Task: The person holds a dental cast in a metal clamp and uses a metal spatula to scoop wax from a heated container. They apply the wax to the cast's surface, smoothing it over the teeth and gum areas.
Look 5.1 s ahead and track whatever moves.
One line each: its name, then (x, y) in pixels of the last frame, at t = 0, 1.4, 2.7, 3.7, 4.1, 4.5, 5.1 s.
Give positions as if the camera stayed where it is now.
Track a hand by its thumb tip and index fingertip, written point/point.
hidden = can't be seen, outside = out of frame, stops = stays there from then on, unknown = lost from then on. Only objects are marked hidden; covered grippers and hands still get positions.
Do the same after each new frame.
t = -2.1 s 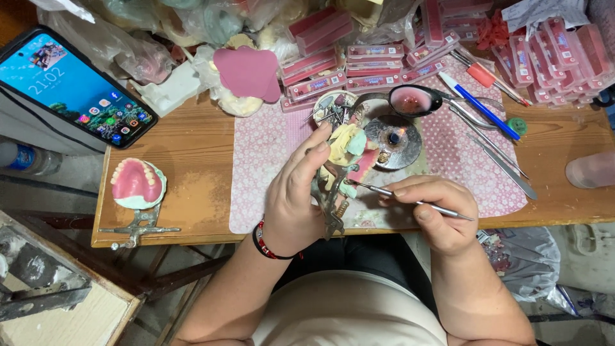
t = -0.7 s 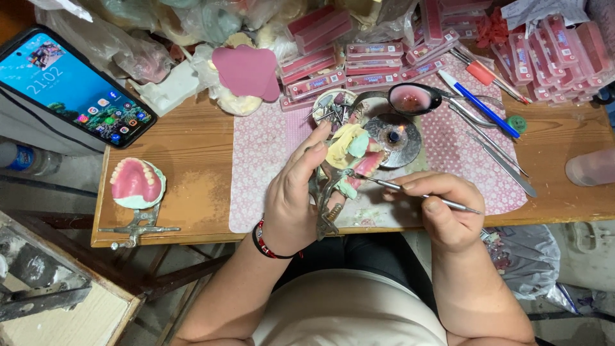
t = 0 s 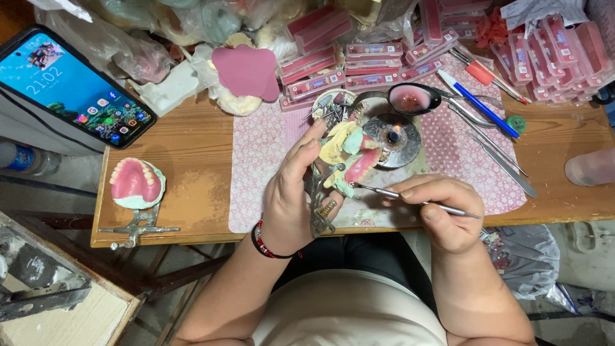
dental cast in metal clamp with yellow and green plaster: (338, 167) (336, 167) (323, 160) (304, 145) (310, 145) stops
metal wax spatula: (417, 200) (419, 197) (447, 154) (452, 147) (477, 130) (471, 119) (465, 120)
left hand: (342, 186)/(317, 143) (338, 188)/(311, 147) (344, 196)/(290, 127) (312, 191)/(281, 131) (303, 185)/(294, 130) (299, 187)/(293, 131) (301, 185)/(297, 126)
right hand: (425, 210)/(404, 197) (428, 207)/(410, 194) (454, 152)/(447, 147) (467, 145)/(452, 142) (491, 124)/(476, 124) (486, 111)/(474, 114) (491, 118)/(473, 118)

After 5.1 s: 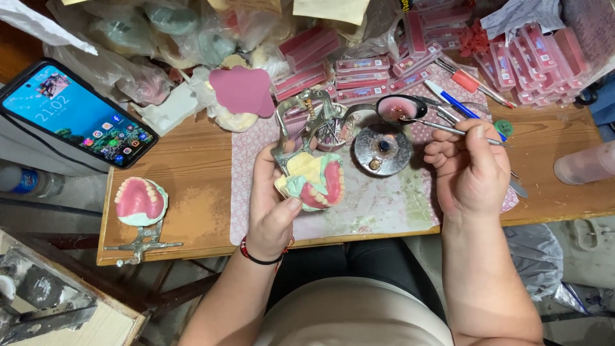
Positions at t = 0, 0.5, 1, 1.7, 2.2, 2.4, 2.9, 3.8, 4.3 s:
metal wax spatula: (452, 131) (466, 134) (455, 128) (459, 133) (453, 127) (452, 128) (442, 148) (408, 186) (408, 188)
left hand: (296, 200)/(292, 144) (297, 199)/(290, 144) (297, 201)/(290, 144) (297, 200)/(289, 144) (297, 201)/(290, 145) (297, 200)/(291, 145) (300, 200)/(295, 145) (312, 208)/(302, 145) (308, 207)/(301, 144)
right hand: (475, 128)/(460, 128) (480, 129)/(468, 128) (470, 125)/(461, 124) (472, 128)/(463, 129) (475, 126)/(463, 123) (477, 127)/(462, 126) (459, 143)/(445, 144) (424, 191)/(406, 184) (421, 194)/(404, 186)

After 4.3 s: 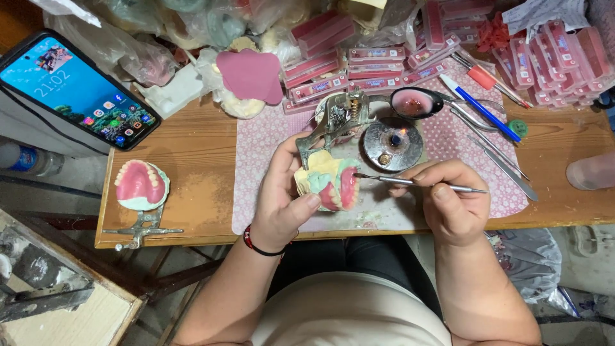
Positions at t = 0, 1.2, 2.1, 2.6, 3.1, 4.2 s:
metal wax spatula: (421, 184) (480, 128) (465, 131) (457, 144) (418, 181) (414, 190)
left hand: (318, 198)/(312, 132) (314, 193)/(316, 136) (314, 193)/(314, 135) (320, 193)/(318, 136) (321, 195)/(319, 141) (322, 198)/(322, 145)
right hand: (435, 191)/(417, 182) (501, 122)/(483, 121) (489, 131)/(472, 128) (472, 141)/(458, 138) (437, 183)/(418, 177) (425, 201)/(403, 189)

